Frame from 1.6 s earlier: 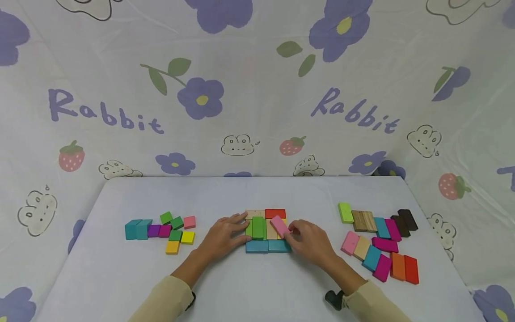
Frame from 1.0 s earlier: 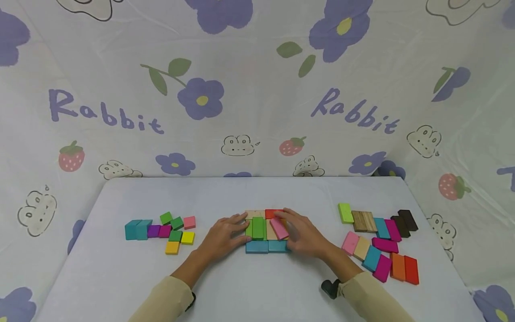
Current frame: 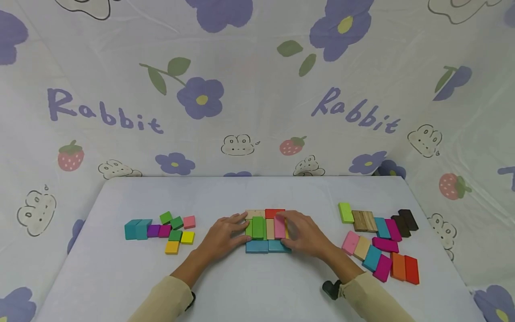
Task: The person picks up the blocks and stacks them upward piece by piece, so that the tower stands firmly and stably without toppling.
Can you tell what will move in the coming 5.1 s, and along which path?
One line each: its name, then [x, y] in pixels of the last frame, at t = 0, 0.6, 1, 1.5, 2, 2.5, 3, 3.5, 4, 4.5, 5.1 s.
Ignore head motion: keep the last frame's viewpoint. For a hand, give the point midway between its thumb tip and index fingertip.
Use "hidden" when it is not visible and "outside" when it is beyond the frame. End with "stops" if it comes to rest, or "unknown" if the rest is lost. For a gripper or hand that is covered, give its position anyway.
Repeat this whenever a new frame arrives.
lime green rectangular block: [346, 212] [346, 212] [346, 212] [333, 213] [318, 212] [281, 215] [270, 219] stops
right hand: [282, 221] [334, 202] [343, 209] [333, 210] [322, 207] [289, 211] [277, 214] [278, 214] [302, 211] [344, 226] [340, 227]

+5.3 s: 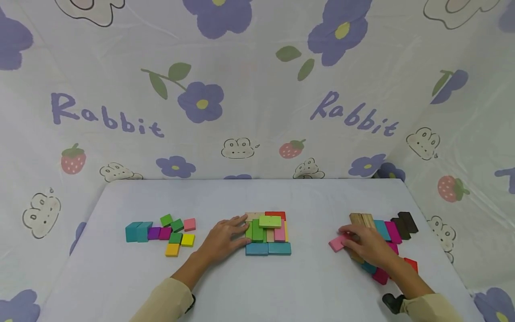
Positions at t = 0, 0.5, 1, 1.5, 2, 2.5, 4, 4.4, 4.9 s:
pink rectangular block: [340, 242] [336, 241] [315, 233] [285, 235] [274, 235] [270, 233] stops
right hand: [337, 230] [337, 230] [321, 221] [296, 225] [284, 226] [281, 226] [345, 212] [350, 215] [352, 216]

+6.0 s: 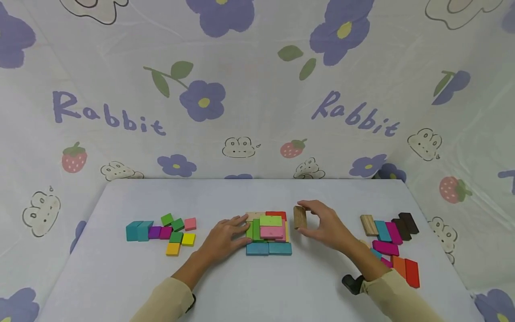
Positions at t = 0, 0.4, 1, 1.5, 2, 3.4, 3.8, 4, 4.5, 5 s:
brown wood-grain block: [300, 217] [275, 222] [268, 224] stops
light brown wood-grain block: [369, 224] [369, 224] [369, 224] [369, 224] hidden [365, 224] [351, 221] [338, 217] [310, 219] [285, 226]
right hand: [298, 211] [274, 216] [267, 218] [274, 214] [333, 210] [357, 216] [346, 212] [333, 209] [308, 213] [285, 219]

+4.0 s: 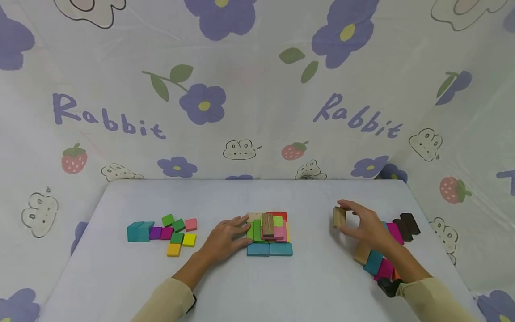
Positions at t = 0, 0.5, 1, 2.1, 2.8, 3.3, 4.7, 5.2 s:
light brown wood-grain block: [340, 218] [312, 222] [287, 230] [279, 230] stops
pale beige wooden block: [361, 254] [361, 254] [361, 254] [361, 254] [361, 254] [363, 262] [345, 248] [321, 228]
right hand: [335, 210] [310, 215] [287, 221] [279, 224] [333, 229] [356, 240] [346, 234] [326, 220]

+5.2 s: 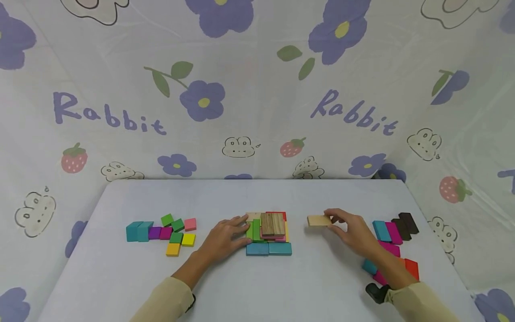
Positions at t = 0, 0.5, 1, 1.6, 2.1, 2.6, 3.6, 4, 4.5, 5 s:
pale beige wooden block: [319, 221] [287, 212] [275, 214] stops
teal blue rectangular block: [369, 267] [369, 267] [369, 267] [369, 267] [369, 267] [371, 259] [364, 252] [348, 242] [309, 226] [285, 226]
right hand: [324, 214] [294, 208] [284, 209] [290, 209] [345, 230] [361, 242] [361, 240] [351, 232] [317, 220] [294, 220]

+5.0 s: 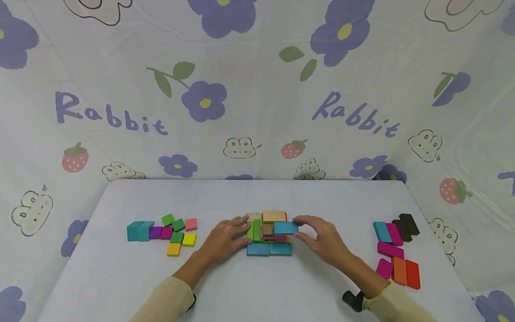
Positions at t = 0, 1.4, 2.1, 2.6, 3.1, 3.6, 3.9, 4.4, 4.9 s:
teal blue rectangular block: [286, 228] [276, 226] stops
magenta rectangular block: [384, 268] [384, 268] [384, 268] [384, 268] [384, 268] [384, 268] [384, 268] [383, 268] [368, 261]
right hand: [294, 221] [282, 217] [278, 221] [279, 220] [288, 217] [345, 233] [366, 245] [372, 252] [364, 248]

